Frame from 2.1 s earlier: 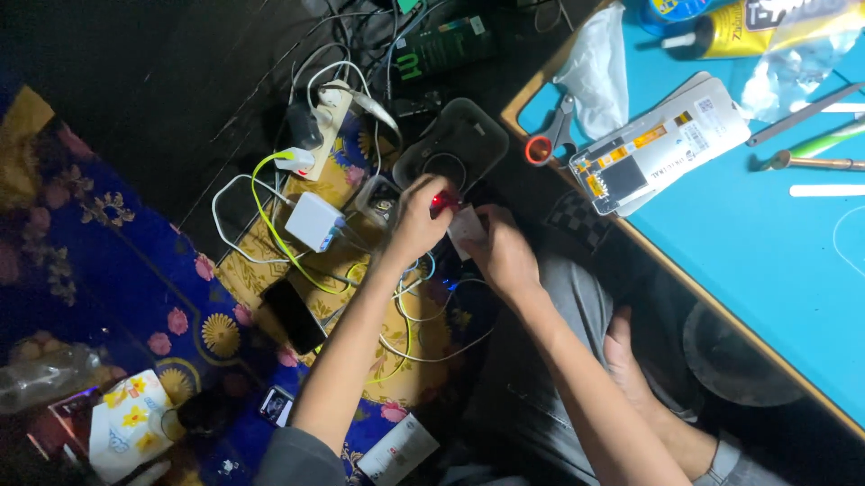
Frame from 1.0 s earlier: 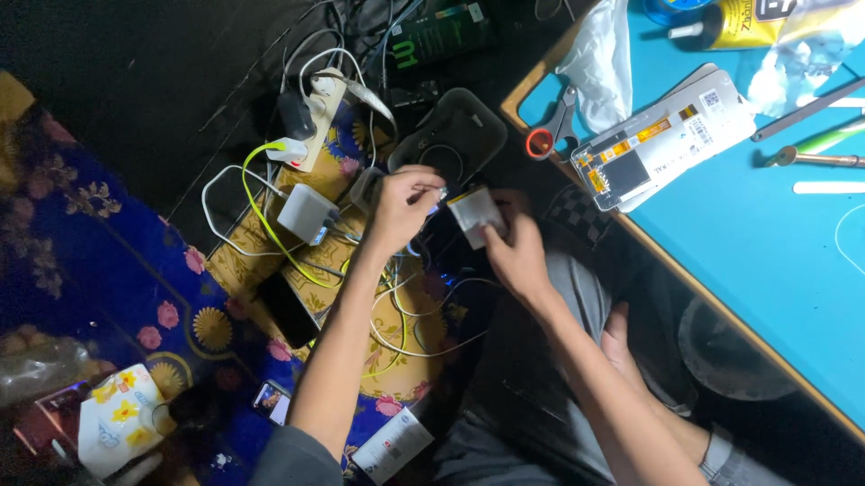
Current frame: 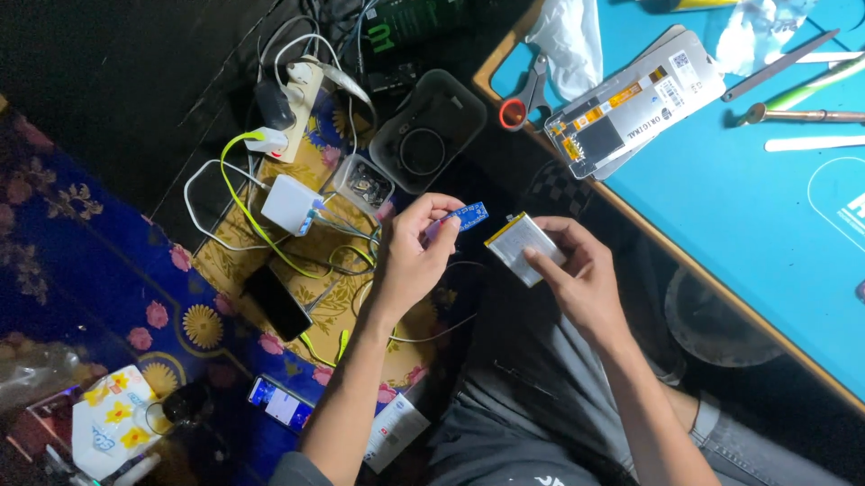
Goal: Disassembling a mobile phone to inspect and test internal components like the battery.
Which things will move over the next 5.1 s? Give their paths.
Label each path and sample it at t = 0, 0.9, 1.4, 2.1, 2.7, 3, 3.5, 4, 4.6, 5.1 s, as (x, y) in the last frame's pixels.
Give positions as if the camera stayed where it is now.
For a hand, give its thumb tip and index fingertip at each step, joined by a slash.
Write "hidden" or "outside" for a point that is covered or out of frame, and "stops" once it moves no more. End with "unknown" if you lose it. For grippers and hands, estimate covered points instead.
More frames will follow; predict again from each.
silver phone battery: (524, 250) (530, 243) (520, 246) (488, 255) (516, 232) (514, 230) (497, 229) stops
small blue charging board with cable: (465, 217) (462, 217) (457, 241) (446, 228) (458, 233) (459, 229) (452, 225) (451, 226) (449, 224) (446, 219)
left hand: (453, 222)/(462, 212) (452, 220)/(460, 210) (453, 235)/(461, 229) (447, 227)/(448, 235) (461, 240)/(461, 226) (467, 252)/(461, 215) (463, 254)/(452, 207) (460, 256)/(451, 208) (458, 255)/(450, 206) (456, 247)/(446, 206)
right hand: (524, 256)/(529, 226) (524, 245)/(536, 214) (510, 239)/(515, 225) (480, 255)/(484, 236) (511, 233)/(515, 210) (508, 233)/(512, 208) (487, 232)/(492, 209) stops

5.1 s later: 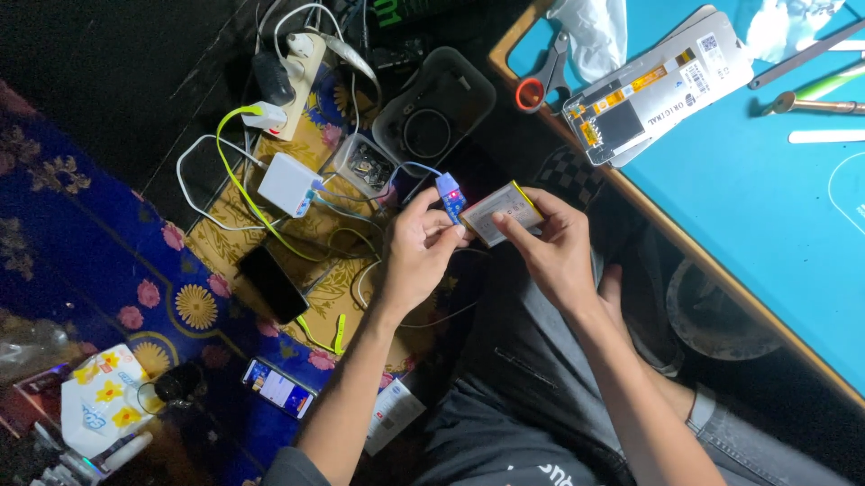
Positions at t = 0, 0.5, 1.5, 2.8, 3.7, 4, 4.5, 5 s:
silver phone battery: (501, 215) (493, 214) (457, 179) (458, 171) stops
small blue charging board with cable: (454, 201) (448, 196) (424, 174) (423, 158) stops
left hand: (463, 231)/(454, 187) (455, 222)/(444, 197) (428, 194)/(424, 177) (518, 261)/(499, 249) (538, 275)/(501, 227) (541, 275)/(506, 224) stops
right hand: (493, 221)/(500, 194) (489, 221)/(495, 195) (470, 197)/(481, 149) (494, 194)/(494, 176) (506, 185)/(501, 171) (506, 183)/(500, 170) stops

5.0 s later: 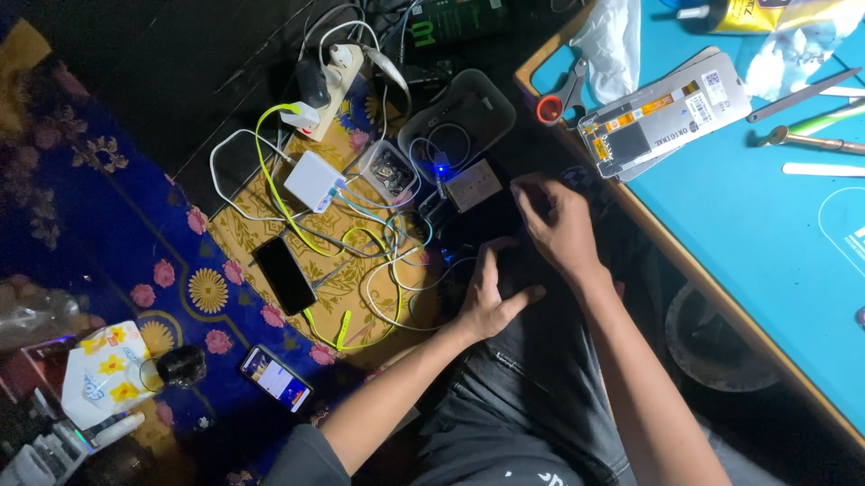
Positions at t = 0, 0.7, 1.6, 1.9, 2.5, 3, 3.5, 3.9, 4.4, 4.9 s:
left hand: (545, 289)/(518, 244) (542, 291)/(516, 243) (545, 293)/(517, 244) (546, 294)/(517, 245) (545, 292)/(517, 244) (555, 287)/(526, 243) (703, 315)/(711, 314) outside outside outside
right hand: (520, 194)/(515, 183) (523, 183)/(522, 210) (525, 187)/(523, 212) (526, 188)/(521, 210) (526, 188)/(523, 210) (532, 220)/(537, 245) (813, 399)/(810, 393) outside outside outside

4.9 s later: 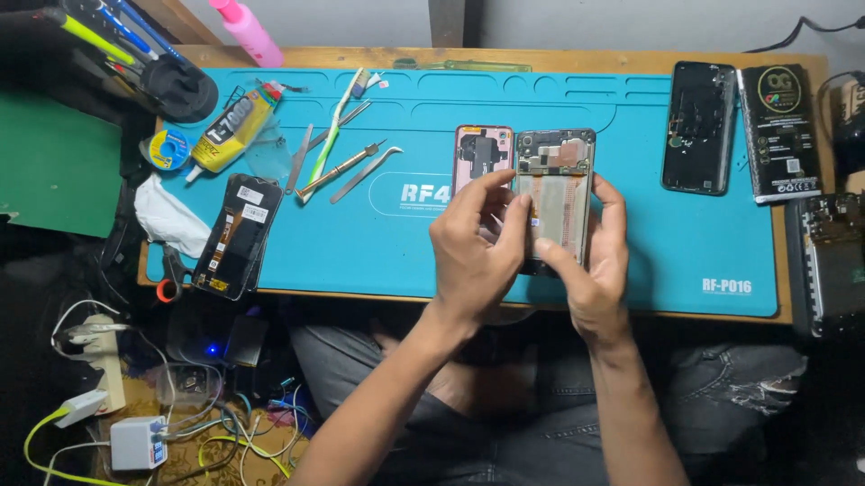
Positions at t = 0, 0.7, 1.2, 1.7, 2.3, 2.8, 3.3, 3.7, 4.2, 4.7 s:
opened phone body with orange flex cables: (554, 200) (587, 188) (587, 189) (577, 192) (571, 197) (584, 198) (605, 187) (606, 187) (596, 191) (569, 197)
clear plastic film: (556, 213) (583, 204) (590, 202) (588, 199) (583, 225) (577, 250) (624, 366) (522, 373) hidden hidden
left hand: (524, 197)/(512, 170) (561, 170)/(564, 171) (564, 195)/(566, 176) (585, 207)/(593, 215) (576, 242)/(584, 256) (582, 274)/(598, 282) (586, 410)/(609, 387) (505, 359)/(514, 345) (491, 344)/(486, 331) (492, 227)/(498, 212)
right hand: (534, 242)/(587, 174) (625, 196)/(589, 163) (624, 186)/(582, 165) (623, 178)/(583, 180) (623, 178)/(589, 174) (650, 182)/(561, 183) (656, 187)/(589, 158) (653, 190)/(584, 155) (650, 189)/(580, 162) (614, 188)/(546, 174)

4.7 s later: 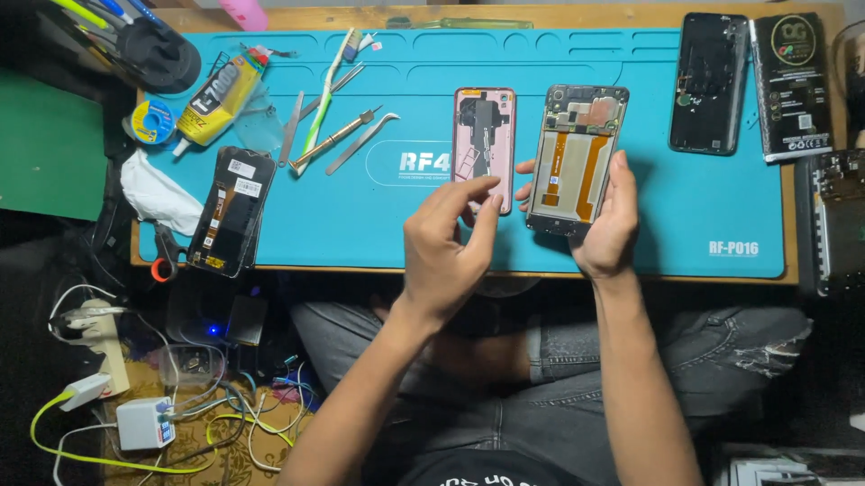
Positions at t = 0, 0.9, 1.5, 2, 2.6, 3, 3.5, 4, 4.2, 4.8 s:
opened phone body with orange flex cables: (577, 161) (568, 167) (563, 171) (571, 165) (612, 145) (584, 158) (533, 250) (561, 172) (591, 168) (603, 197)
left hand: (496, 196)/(502, 179) (553, 135)/(554, 136) (557, 138)/(558, 137) (558, 147)/(567, 137) (541, 230)/(544, 227) (512, 205)/(498, 171) (464, 192)/(473, 164) (452, 197)/(451, 177) (472, 206)/(440, 168) (502, 207)/(444, 142)
right hand: (626, 149)/(553, 138) (610, 168)/(570, 142) (607, 168)/(572, 148) (614, 168)/(574, 142) (672, 145)/(589, 124) (634, 180)/(577, 122) (588, 197)/(499, 216) (584, 172)/(576, 101) (623, 172)/(616, 108) (630, 210)/(640, 130)

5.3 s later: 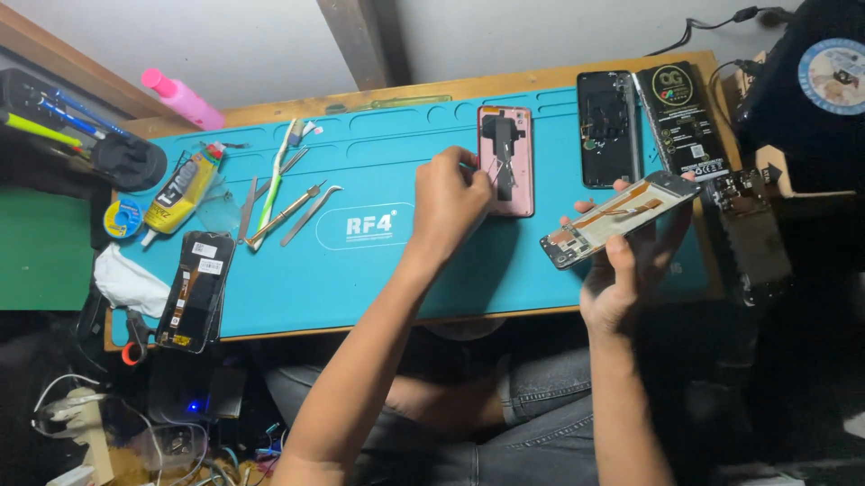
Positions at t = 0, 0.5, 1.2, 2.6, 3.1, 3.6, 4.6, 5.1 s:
opened phone body with orange flex cables: (619, 220) (616, 220) (613, 219) (517, 228) (410, 254) (413, 236) (415, 239) (422, 237)
pink phone back cover: (506, 161) (553, 140) (558, 141) (550, 147) stops
left hand: (479, 177)/(477, 171) (529, 155)/(526, 145) (530, 152)/(519, 160) (421, 186)/(441, 189) (426, 295)/(397, 236) (429, 259)/(405, 216) (432, 265)/(407, 221) (435, 262)/(414, 222)
right hand: (618, 234)/(694, 192) (604, 238)/(688, 185) (604, 233)/(686, 185) (540, 223)/(549, 166) (436, 249)/(433, 185) (423, 239)/(436, 171) (429, 240)/(439, 174) (437, 234)/(445, 174)

